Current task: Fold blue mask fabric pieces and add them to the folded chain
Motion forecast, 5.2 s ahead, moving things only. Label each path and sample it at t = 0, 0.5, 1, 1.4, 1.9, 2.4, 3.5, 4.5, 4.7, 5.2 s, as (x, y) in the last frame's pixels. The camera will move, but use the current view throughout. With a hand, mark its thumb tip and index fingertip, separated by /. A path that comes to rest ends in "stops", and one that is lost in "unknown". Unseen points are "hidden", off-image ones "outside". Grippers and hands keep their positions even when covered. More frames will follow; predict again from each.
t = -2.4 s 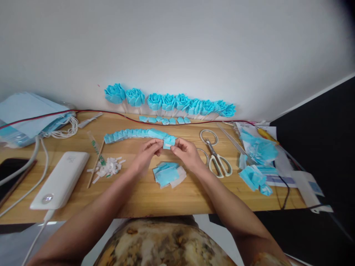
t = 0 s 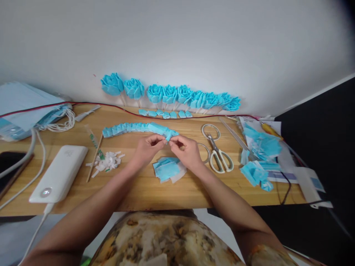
left hand: (168, 141)/(166, 143) (168, 141)/(166, 143) (168, 140)/(165, 142) (164, 137)/(161, 140) (162, 134)/(162, 140) (165, 140)/(160, 142) (166, 142)/(167, 142) (108, 150)/(109, 153) (106, 155)/(105, 162) (140, 148)/(143, 146)
right hand: (170, 143)/(169, 145) (171, 143)/(169, 146) (172, 143)/(167, 144) (180, 133)/(176, 135) (173, 139)/(177, 144) (170, 142)/(174, 146) (172, 142)/(173, 148) (176, 137)/(178, 141) (172, 139)/(175, 144) (172, 142)/(174, 146)

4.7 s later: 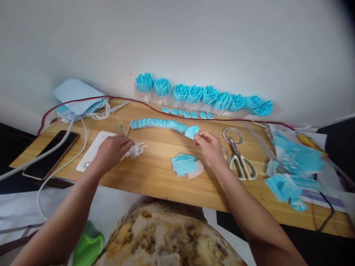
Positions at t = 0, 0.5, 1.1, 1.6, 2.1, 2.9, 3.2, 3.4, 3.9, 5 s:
folded blue fabric petal: (192, 132) (192, 135) (189, 139) (211, 128) (220, 136) (204, 135) (210, 132) (205, 134) stops
left hand: (134, 143)/(132, 149) (165, 140)/(166, 139) (185, 142)/(180, 144) (186, 136)/(187, 134) (189, 136)/(190, 138) (190, 140)/(191, 139) stops
right hand: (194, 136)/(197, 141) (194, 139)/(196, 144) (201, 133)/(194, 134) (218, 126)/(218, 129) (226, 133)/(225, 136) (209, 134)/(207, 137) (214, 131)/(213, 134) (210, 133)/(209, 136) (209, 135)/(207, 137) (214, 135)/(203, 131)

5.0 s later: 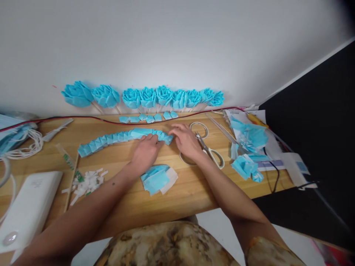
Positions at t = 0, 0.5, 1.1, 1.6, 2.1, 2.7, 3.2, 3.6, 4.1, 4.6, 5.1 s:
folded blue fabric petal: (169, 139) (166, 142) (166, 142) (166, 142) (160, 142) (134, 163) (134, 163) (134, 163) (145, 142) (170, 135) (170, 143)
chain of folded blue petals: (125, 136) (125, 136) (120, 138) (126, 138) (118, 139) (95, 152) (95, 152) (95, 152) (117, 139) (139, 136) (133, 135)
left hand: (160, 146)/(161, 144) (159, 146)/(162, 144) (153, 140)/(154, 140) (133, 142)/(138, 140) (144, 141)/(150, 131) (102, 168)/(115, 159) (72, 149)/(84, 145) (55, 144)/(72, 136) (92, 150)/(96, 132) (104, 141)/(116, 127) (121, 162)/(126, 154)
right hand: (179, 136)/(169, 134) (195, 128)/(184, 121) (197, 153)/(191, 144) (172, 151)/(171, 134) (161, 142)/(156, 125) (179, 142)/(174, 129) (164, 157)/(157, 147) (180, 159)/(173, 147) (145, 143)/(142, 125) (166, 138)/(161, 123) (172, 152)/(165, 142)

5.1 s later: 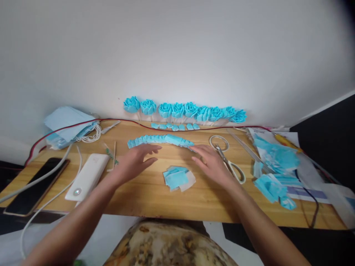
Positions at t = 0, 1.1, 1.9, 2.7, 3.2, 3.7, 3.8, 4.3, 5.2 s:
blue and white mask fabric piece: (177, 179) (177, 179) (172, 165) (169, 154) (165, 155) (165, 153) (167, 154) (160, 148) (169, 148)
pale blue mask fabric piece: hidden hidden hidden hidden hidden hidden (169, 160) (172, 165) (167, 182)
small creased blue fabric piece: hidden hidden hidden (166, 164) (162, 169) (156, 173) (156, 172) (154, 181) (154, 181)
left hand: (155, 153)/(157, 149) (174, 169)/(178, 165) (170, 153)/(166, 155) (165, 143)/(161, 146) (163, 143)/(161, 146) (161, 140)/(158, 143) (163, 140)/(160, 144) (152, 137)/(152, 139) (165, 144)/(167, 142)
right hand: (193, 155)/(188, 146) (190, 170)/(181, 163) (175, 161)/(170, 149) (184, 151)/(177, 144) (170, 164)/(170, 167) (182, 150)/(178, 146) (177, 156)/(175, 142) (174, 163)/(170, 158) (182, 150)/(179, 156)

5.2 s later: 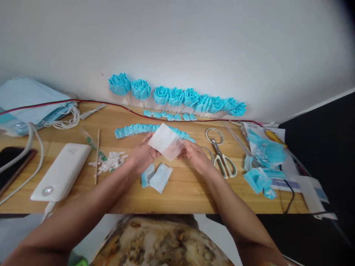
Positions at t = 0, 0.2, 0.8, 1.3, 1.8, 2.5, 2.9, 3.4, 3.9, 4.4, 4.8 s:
blue and white mask fabric piece: (166, 141) (168, 141) (172, 147) (168, 150) (170, 149) (172, 149) (179, 140) (171, 146) (172, 149) (172, 148) (180, 143)
left hand: (160, 135)/(163, 134) (160, 135)/(159, 136) (162, 134)/(162, 133) (171, 150)/(166, 136) (170, 144)/(166, 135) (169, 145)/(164, 130) (166, 141)/(168, 144) (173, 147)/(174, 142) (168, 141)/(167, 136) (173, 153)/(171, 132) (165, 141)/(163, 131)
right hand: (181, 144)/(176, 150) (178, 148)/(179, 151) (183, 145)/(184, 150) (182, 157)/(172, 151) (177, 147)/(180, 153) (180, 145)/(181, 149) (187, 141)/(186, 144) (186, 144)/(180, 140) (180, 147)/(181, 149) (188, 140)/(180, 145) (186, 141)/(186, 142)

